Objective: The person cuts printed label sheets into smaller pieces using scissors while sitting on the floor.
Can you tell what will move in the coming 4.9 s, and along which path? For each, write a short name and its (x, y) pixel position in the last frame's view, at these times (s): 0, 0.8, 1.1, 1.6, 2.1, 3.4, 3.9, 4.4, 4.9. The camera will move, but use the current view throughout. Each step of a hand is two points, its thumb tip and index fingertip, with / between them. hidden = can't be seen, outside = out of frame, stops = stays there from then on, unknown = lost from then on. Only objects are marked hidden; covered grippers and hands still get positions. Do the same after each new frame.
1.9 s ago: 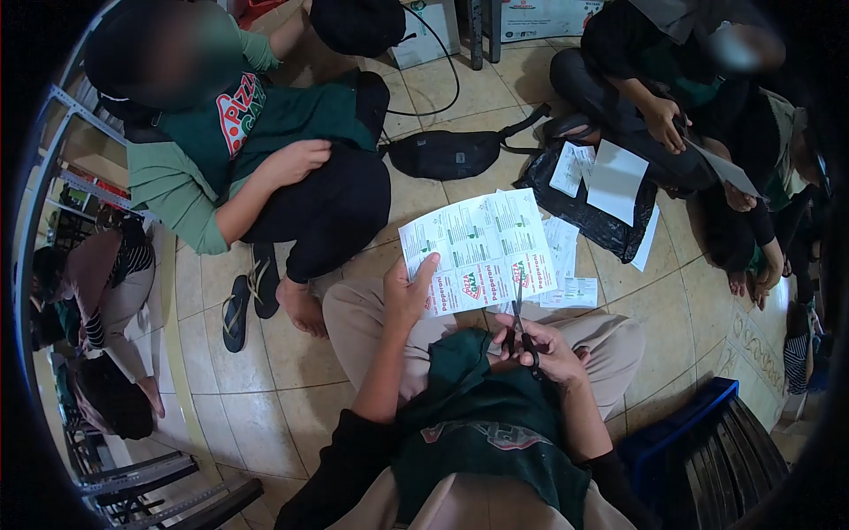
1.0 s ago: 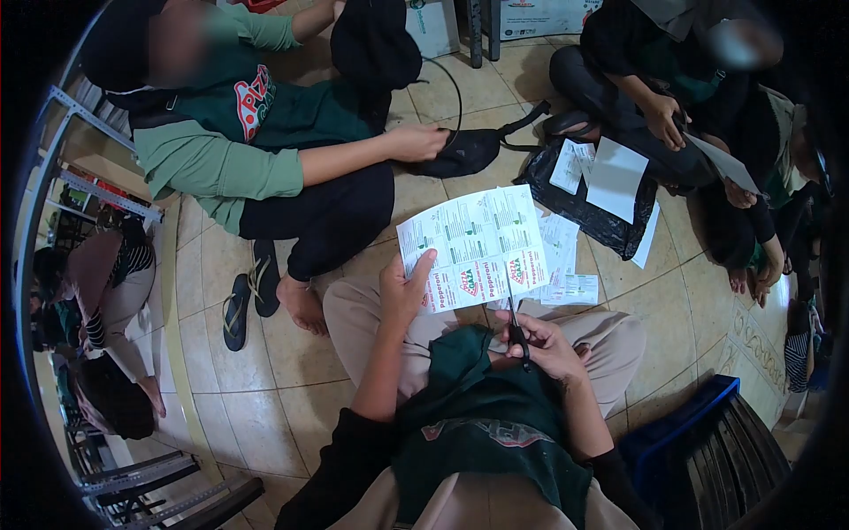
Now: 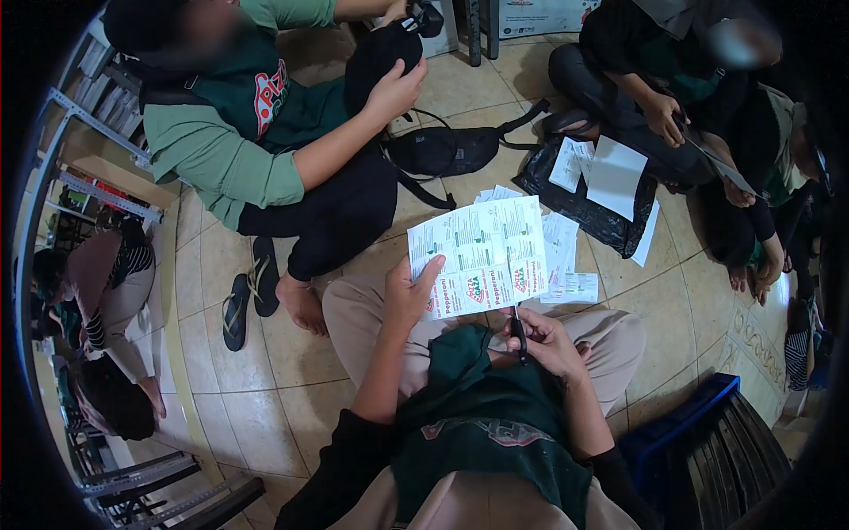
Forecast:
black-handled scissors: (517, 327) (521, 322) (522, 332) (521, 333) (528, 335) (535, 320) (499, 355) (502, 328) (501, 329)
small printed label sheet: (478, 256) (477, 264) (480, 268) (475, 268) (483, 281) (486, 288) (475, 240) (479, 243) (480, 245)
left hand: (440, 260)/(439, 256) (444, 266)/(445, 263) (447, 271)/(449, 267) (445, 270)/(447, 266) (458, 279)/(461, 275) (469, 282)/(471, 278) (456, 242)/(455, 235) (460, 244)/(459, 238) (462, 246)/(460, 241)
right hand: (511, 343)/(505, 312) (521, 349)/(519, 305) (516, 349)/(509, 309) (513, 346)/(508, 311) (519, 332)/(514, 302) (523, 315)/(522, 291) (501, 383)/(488, 355) (502, 359)/(488, 325) (500, 359)/(487, 326)

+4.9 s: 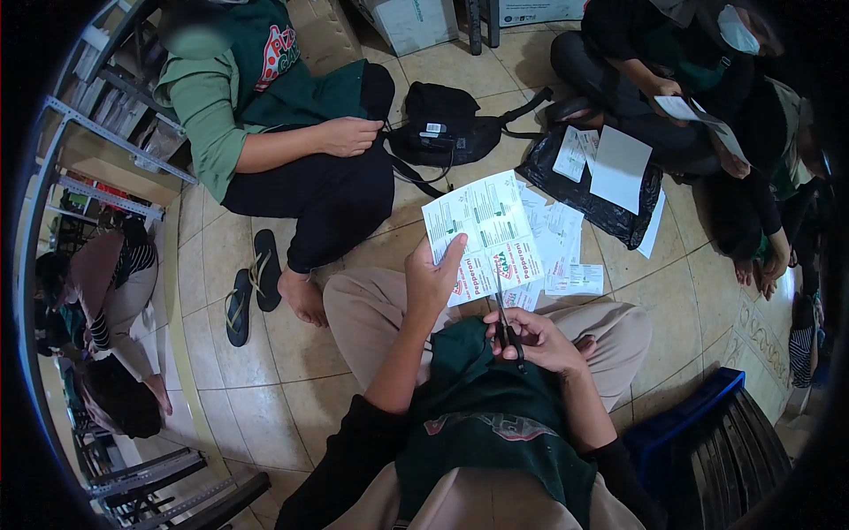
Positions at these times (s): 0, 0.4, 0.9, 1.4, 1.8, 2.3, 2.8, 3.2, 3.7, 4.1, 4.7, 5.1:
black-handled scissors: (504, 323) (505, 326) (507, 331) (510, 329) (508, 328) (514, 329) (515, 329) (520, 325) (525, 319) (529, 305) (611, 247) (644, 221)
small printed label sheet: (482, 237) (484, 238) (482, 237) (491, 247) (489, 243) (492, 258) (491, 260) (496, 271) (503, 280) (510, 275) (506, 258) (497, 248)
left hand: (463, 238)/(461, 232) (465, 240)/(462, 234) (463, 240)/(462, 233) (474, 249)/(472, 242) (470, 245)/(470, 238) (486, 260)/(483, 252) (487, 264)/(485, 254) (500, 273)/(492, 251) (510, 281)/(502, 258) (519, 279)/(513, 258) (505, 264)/(498, 247) (503, 261)/(490, 244)
right hand: (503, 354)/(490, 320) (503, 353)/(491, 320) (501, 351)/(492, 319) (504, 349)/(495, 317) (503, 344)/(510, 293) (504, 339)/(502, 295) (504, 335)/(503, 297) (509, 328)/(508, 292) (515, 316)/(516, 287) (524, 301)/(523, 278) (607, 242)/(618, 245) (640, 215)/(641, 223)

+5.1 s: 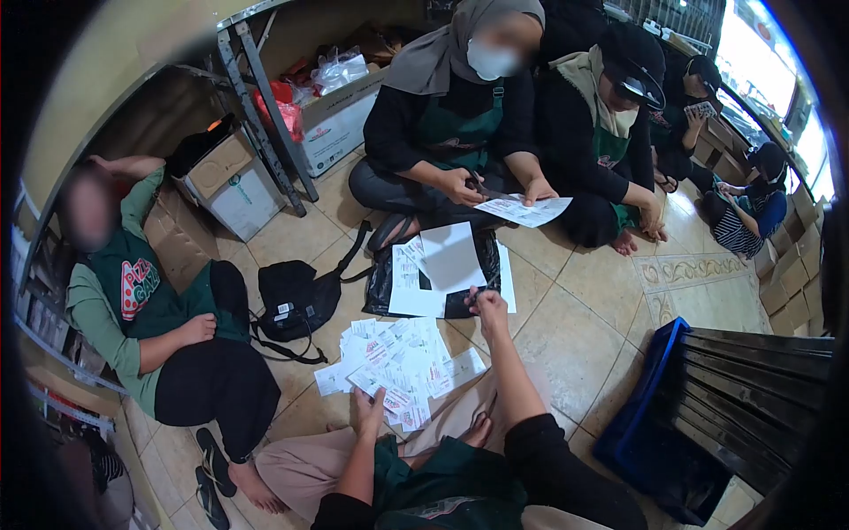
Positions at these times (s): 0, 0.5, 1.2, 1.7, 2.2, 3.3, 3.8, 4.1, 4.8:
black-handled scissors: (480, 293) (511, 300) (544, 269) (510, 300) (504, 305) (513, 299) (511, 300) stops
left hand: (382, 391)/(368, 382) (381, 393)/(354, 380) (376, 394)/(343, 384) (375, 392)/(344, 383) (376, 393)/(345, 383) stops
right hand: (474, 291)/(478, 296) (503, 296)/(509, 297) (537, 266)/(532, 266) (502, 307)/(509, 306) (493, 308)/(511, 302) (504, 302)/(510, 302) stops

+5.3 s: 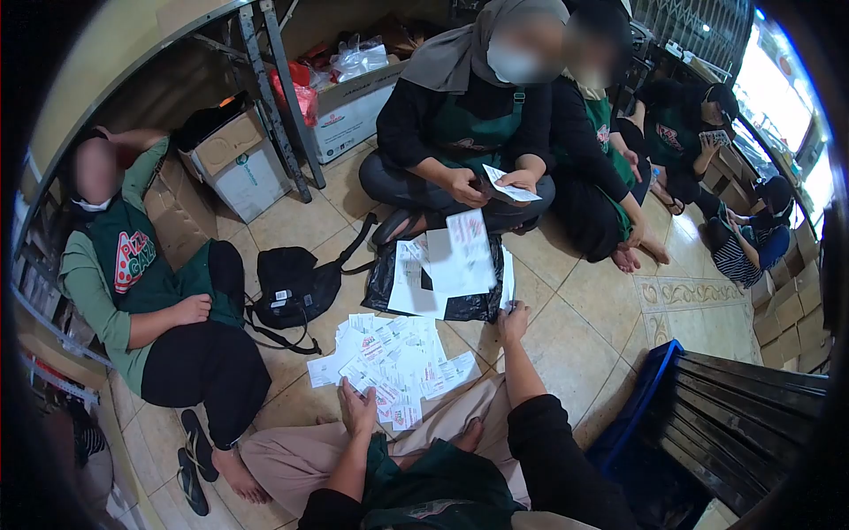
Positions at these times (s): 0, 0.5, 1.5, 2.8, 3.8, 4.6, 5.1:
black-handled scissors: (509, 306) (511, 307) (519, 314) (535, 321) (485, 340) (487, 335) (387, 430)
full pizza label sheet: hidden hidden hidden hidden (501, 310) (475, 313) (413, 366)
full pizza label sheet: (508, 277) (507, 281) (508, 282) (519, 286) hidden (513, 303) (513, 303)
left hand: (372, 392)/(343, 378) (373, 391)/(343, 378) (372, 391)/(345, 378) (372, 389)/(343, 377) (369, 392)/(342, 382) (377, 388)/(356, 375) (383, 394)/(382, 389)
right hand: (500, 311)/(514, 302) (500, 312)/(515, 303) (504, 305)/(503, 307) (522, 310)/(523, 314) (484, 341)/(486, 335) (475, 344)/(479, 342) (385, 439)/(386, 431)

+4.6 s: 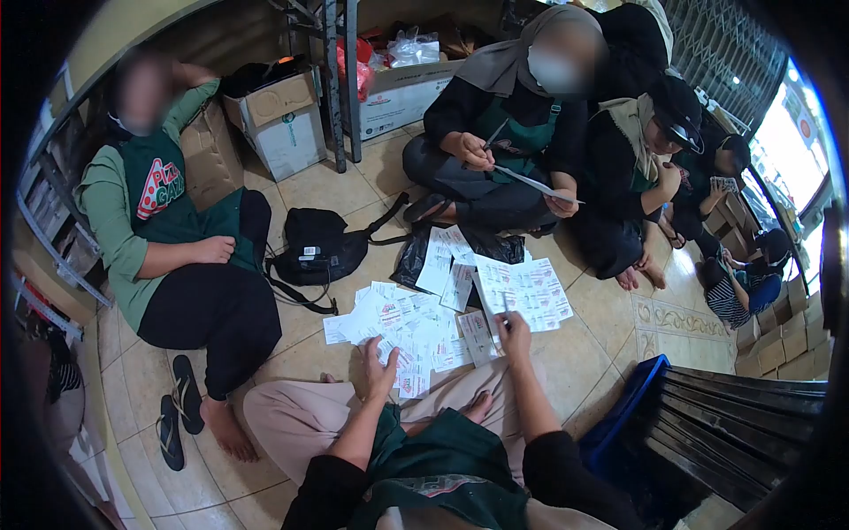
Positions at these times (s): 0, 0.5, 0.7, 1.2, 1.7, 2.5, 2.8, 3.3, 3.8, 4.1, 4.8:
black-handled scissors: (505, 315) (402, 392) (408, 383) (407, 388) (417, 388) (398, 418) (404, 398) (395, 393) (394, 399) (400, 394) (390, 419)
full pizza label sheet: (497, 294) (429, 338) (436, 339) (437, 339) (378, 299) (357, 307) (358, 309) (360, 311) (362, 309) (362, 308) (321, 291)
left hand: (395, 352)/(375, 338) (397, 361)/(395, 357) (395, 362)/(391, 358) (394, 362)/(389, 356) (343, 331)/(342, 325) (305, 340)/(309, 336) (307, 339)/(311, 337) (310, 338)/(313, 336) (309, 338)/(312, 334) (309, 339)/(312, 336) (287, 334)/(288, 329)
right hand: (493, 322)/(497, 321) (400, 401)/(400, 394) (405, 390)/(405, 384) (405, 393)/(404, 384) (409, 403)/(405, 379) (408, 441)/(389, 416) (405, 431)/(389, 401) (397, 419)/(383, 391) (395, 423)/(381, 394) (402, 420)/(386, 392) (390, 435)/(374, 405)

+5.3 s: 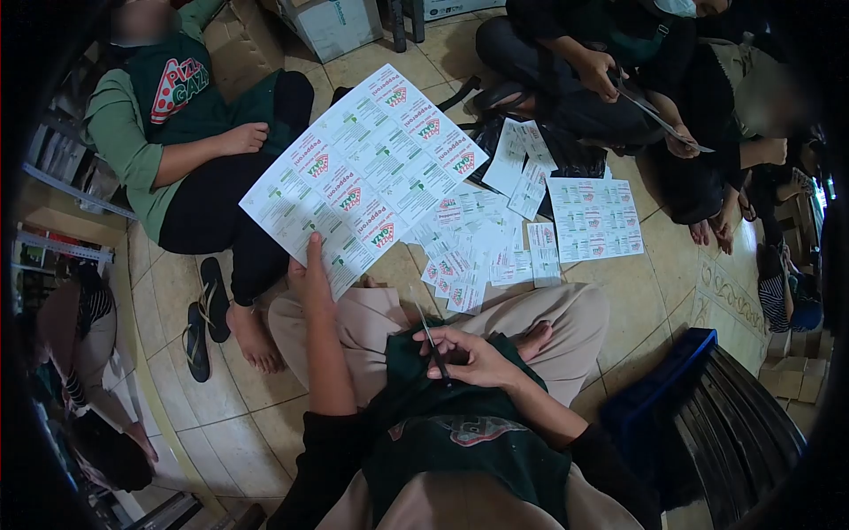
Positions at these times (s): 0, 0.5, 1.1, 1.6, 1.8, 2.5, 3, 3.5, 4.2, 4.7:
black-handled scissors: (435, 351) (460, 315) (454, 316) (452, 314) (453, 316) (456, 323) (455, 319) (455, 321) (460, 316) (462, 309)
full pizza label sheet: (362, 176) (426, 212) (423, 215) (423, 215) (423, 215) (420, 212) (429, 217) (428, 219) (438, 222) (438, 228)
left hand: (314, 235)/(312, 226) (354, 242)/(357, 237) (354, 243)/(359, 238) (356, 244)/(359, 238) (356, 244)/(359, 238) (353, 244)/(357, 240) (359, 248)/(362, 240) (361, 248)/(365, 241) (367, 251)/(372, 242) (370, 253)/(376, 244)
right hand: (432, 374)/(419, 337) (462, 350)/(446, 308) (460, 353)/(439, 311) (456, 351)/(439, 311) (453, 351)/(440, 309) (450, 346)/(442, 307) (446, 338)/(439, 302) (448, 333)/(452, 294) (447, 325)/(448, 279) (449, 318)/(451, 275)

